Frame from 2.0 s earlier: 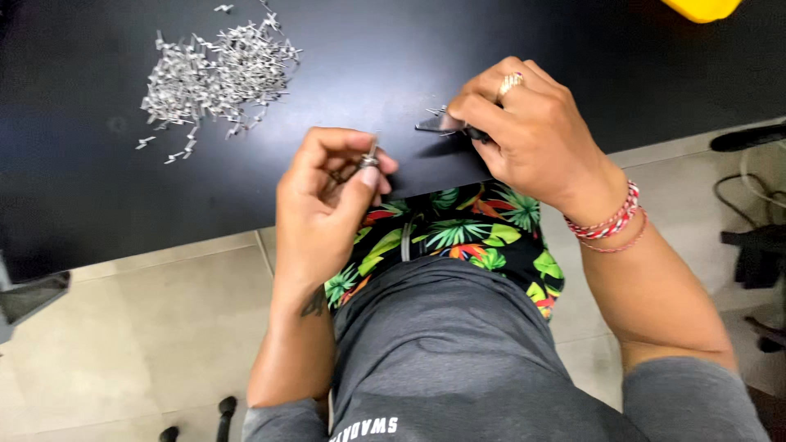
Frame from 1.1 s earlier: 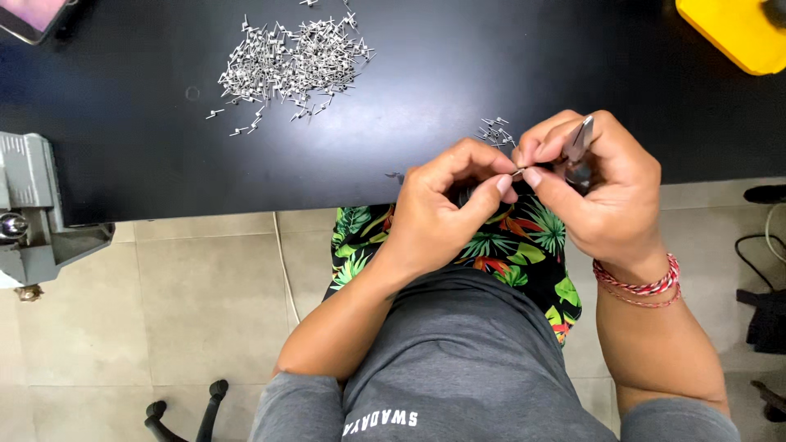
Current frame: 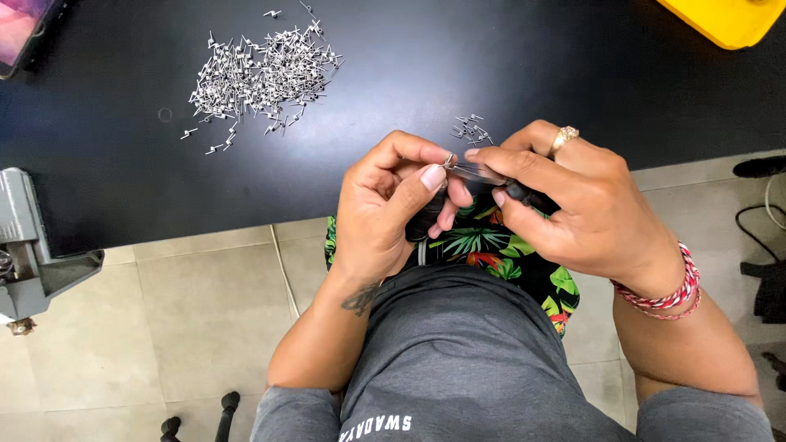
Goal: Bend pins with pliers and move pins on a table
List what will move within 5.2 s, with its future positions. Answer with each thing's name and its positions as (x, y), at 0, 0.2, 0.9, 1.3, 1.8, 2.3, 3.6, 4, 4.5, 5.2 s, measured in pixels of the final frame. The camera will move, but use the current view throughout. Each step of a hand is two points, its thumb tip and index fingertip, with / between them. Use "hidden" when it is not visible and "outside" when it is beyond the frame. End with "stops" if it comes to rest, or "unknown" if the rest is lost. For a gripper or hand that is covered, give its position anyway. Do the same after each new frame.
black-handled pliers: (506, 184) (511, 190) (516, 208) (507, 214) (516, 216) (534, 207) (518, 263) (540, 247) (503, 147) (573, 163)
black pin vise with metal tip: (429, 205) (430, 181) (432, 232) (425, 229) (438, 244) (433, 235) hidden (411, 271) (437, 236) (463, 201)
small coiled metal pin: (450, 163) (452, 162) (453, 193) (448, 196) (456, 195) (451, 187) (451, 275) (425, 290) hidden hidden
left hand: (438, 171)/(442, 165) (453, 184)/(453, 158) (447, 209)/(442, 205) (440, 189)/(440, 199) (454, 215)/(436, 216) (446, 195)/(442, 164) (440, 268)/(444, 266) (419, 279)/(398, 266) (271, 108)/(262, 129) (490, 196)/(485, 164)
right hand: (503, 185)/(474, 158) (511, 196)/(485, 165) (517, 209)/(484, 193) (506, 212)/(478, 198) (519, 211)/(483, 198) (530, 208)/(503, 179) (518, 253)/(486, 235) (539, 224)/(514, 211) (516, 150)/(494, 141) (515, 186)/(542, 169)

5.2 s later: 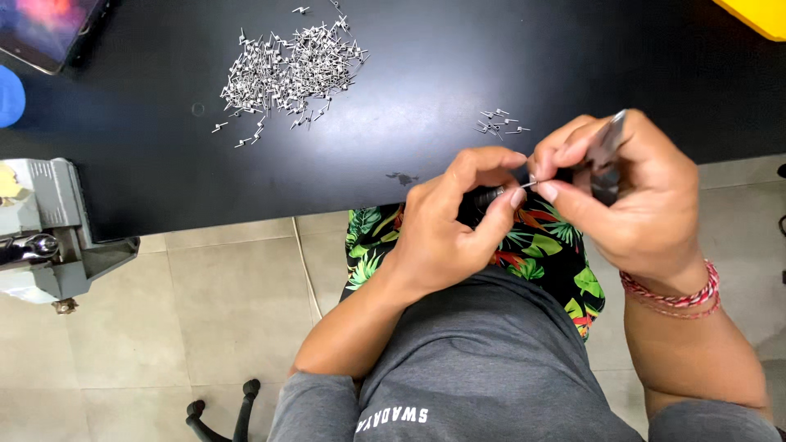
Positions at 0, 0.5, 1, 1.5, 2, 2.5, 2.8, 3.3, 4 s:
black-handled pliers: (603, 160) (570, 190) (542, 189) (547, 196) (545, 205) (539, 211) (545, 203) (538, 208) (546, 215)
black pin vise with metal tip: (486, 198) (463, 210) (463, 217) (449, 195) (455, 241) (462, 240) (449, 221) (448, 215) (456, 238)
small coiled metal pin: (533, 182) (488, 165) (486, 168) (483, 166) (482, 185) (483, 190) (489, 185) (486, 187) (476, 205)
left hand: (514, 193)/(510, 160) (477, 170)/(483, 165) (476, 176)/(479, 172) (483, 185)/(482, 162) (475, 202)/(463, 202) (477, 205)/(474, 207) (481, 198)/(479, 185) (491, 196)/(471, 185) (465, 208)/(471, 202)
right hand: (541, 183)/(570, 166) (545, 200)/(536, 164) (541, 186)/(516, 161) (545, 205)/(521, 173) (541, 205)/(514, 188) (530, 212)/(508, 197) (537, 207)/(514, 187) (541, 203)/(514, 189) (555, 212)/(525, 190)

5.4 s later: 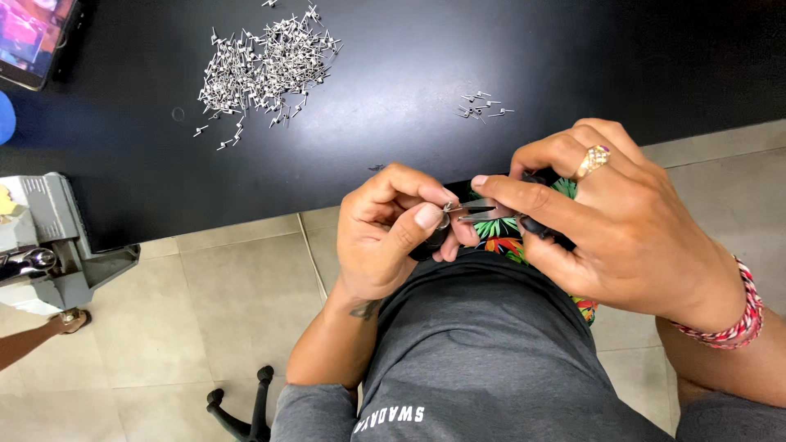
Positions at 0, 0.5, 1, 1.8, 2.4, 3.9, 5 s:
black-handled pliers: (516, 214) (514, 227) (517, 253) (528, 242) (527, 253) (565, 160) (520, 185)
black pin vise with metal tip: (430, 241) (429, 243) (432, 263) (418, 269) (404, 275) (455, 199) (409, 199)
small coiled metal pin: (450, 207) (450, 215) (450, 247) (441, 245) (414, 289) hidden hidden
small coiled metal pin: hidden hidden hidden hidden hidden (498, 181) (411, 164)
left hand: (434, 210)/(444, 203) (441, 201)/(444, 210) (447, 231)/(466, 204) (436, 247)/(438, 237) (409, 282)/(390, 266) (486, 193)/(481, 166) (428, 175)/(437, 153)
right hand: (505, 214)/(484, 183) (520, 222)/(488, 202) (529, 248)/(489, 227) (536, 232)/(495, 206) (531, 243)/(495, 218) (506, 186)/(540, 170) (519, 187)/(484, 157)

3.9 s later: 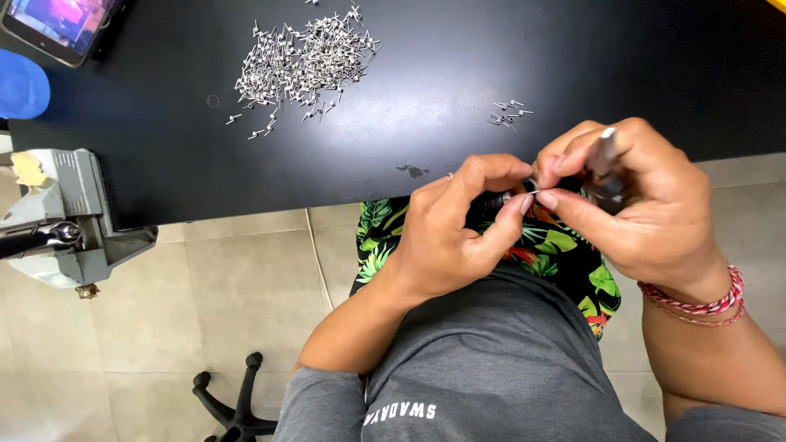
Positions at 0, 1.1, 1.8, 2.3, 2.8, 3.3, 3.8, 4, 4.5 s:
black-handled pliers: (604, 172) (556, 193) (536, 185) (543, 192) (547, 198) (539, 209) (553, 210) (556, 213) (569, 206)
black pin vise with metal tip: (491, 203) (446, 199) (457, 186) (449, 189) (441, 204) (456, 220) (462, 215) (475, 237) (467, 247)
small coiled metal pin: (536, 188) (451, 165) (472, 167) (479, 162) (483, 172) (480, 186) (490, 187) (493, 191) (479, 188)
left hand: (523, 199)/(520, 172) (468, 177)/(477, 156) (491, 196)/(494, 149) (486, 181)/(480, 150) (479, 191)/(474, 175) (469, 182)/(469, 189) (492, 204)/(482, 201) (491, 210)/(476, 206) (480, 199)/(472, 180)
right hand: (541, 194)/(578, 180) (554, 195)/(524, 164) (541, 184)/(516, 163) (553, 202)/(518, 168) (550, 205)/(526, 174) (547, 208)/(515, 192) (554, 209)/(525, 193) (559, 211)/(529, 195) (565, 205)/(540, 174)

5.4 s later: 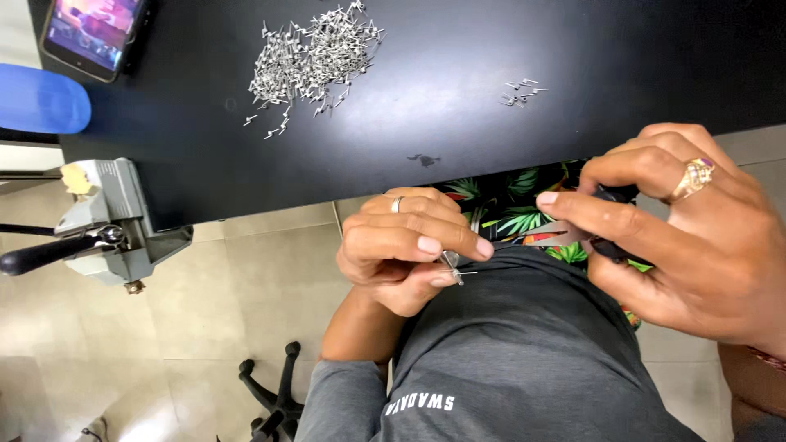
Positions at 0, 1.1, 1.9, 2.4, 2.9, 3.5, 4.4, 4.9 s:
black-handled pliers: (586, 235) (615, 102) (567, 168) (550, 164) (556, 169) (559, 185) (568, 193) (542, 214)
black pin vise with metal tip: (450, 259) (465, 177) (456, 189) (462, 198) (450, 174) (449, 197) hidden hidden
small coiled metal pin: hidden hidden (469, 143) (482, 143) (483, 143) (490, 169) (471, 181) (474, 214)
left hand: (454, 271)/(434, 249) (493, 167)/(495, 139) (458, 153)/(463, 146) (473, 157)/(484, 137) (483, 163)/(471, 134) (494, 180)/(472, 171) (466, 188)/(460, 158) (465, 212)/(464, 206)
right hand: (589, 216)/(550, 200) (545, 135)/(581, 112) (563, 165)/(534, 137) (549, 163)/(516, 139) (564, 182)/(530, 147) (564, 180)/(531, 165) (581, 181)/(538, 163) (532, 216)/(515, 182)

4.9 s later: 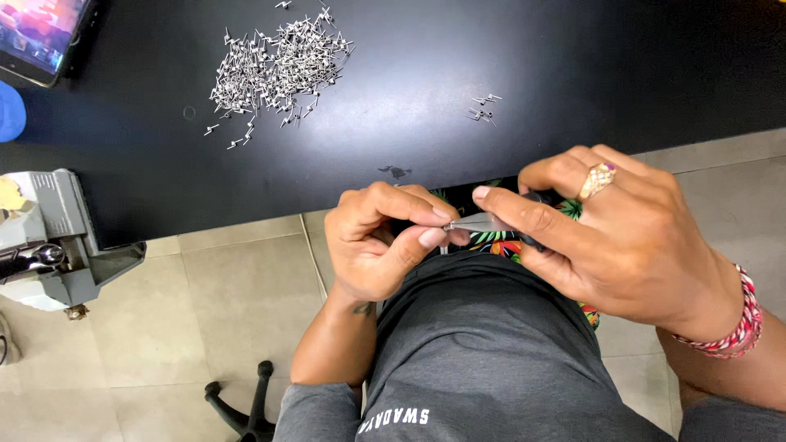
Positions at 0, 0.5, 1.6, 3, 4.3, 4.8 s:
black-handled pliers: (513, 226) (528, 103) (575, 130) (526, 177) (514, 201) (518, 199)
black pin vise with metal tip: hidden hidden (463, 187) (426, 184) (428, 221) (437, 237)
small coiled metal pin: hidden hidden (510, 162) (459, 155) (451, 184) (457, 185)
left hand: (441, 226)/(439, 219) (301, 98)/(284, 124) (492, 179)/(480, 149) (454, 173)/(441, 150) (441, 177)/(444, 188) (456, 205)/(438, 204)
right hand: (504, 227)/(487, 195) (537, 115)/(517, 97) (520, 163)/(545, 138) (533, 179)/(500, 155) (524, 202)/(490, 181) (530, 196)/(494, 181)

